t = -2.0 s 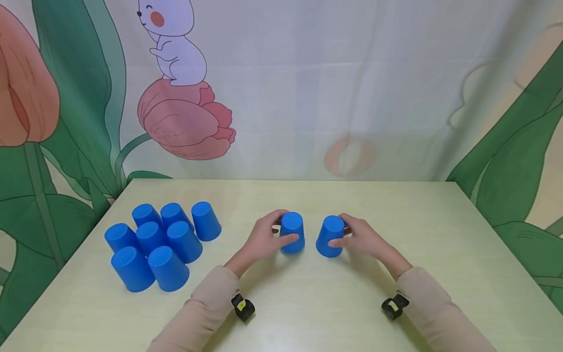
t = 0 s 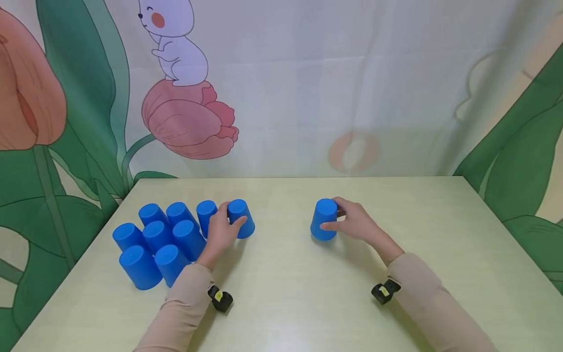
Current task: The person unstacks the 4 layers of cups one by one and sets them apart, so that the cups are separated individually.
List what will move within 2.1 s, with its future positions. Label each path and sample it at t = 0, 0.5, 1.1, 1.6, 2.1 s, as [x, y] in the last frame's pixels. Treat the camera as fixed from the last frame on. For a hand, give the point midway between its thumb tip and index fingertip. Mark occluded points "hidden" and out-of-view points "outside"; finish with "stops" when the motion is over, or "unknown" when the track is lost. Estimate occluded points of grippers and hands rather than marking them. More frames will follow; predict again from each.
blue plastic cup: [325, 219] [290, 208] [270, 216] stops
right hand: [320, 212] [287, 200] [268, 208] [274, 204] [336, 192]

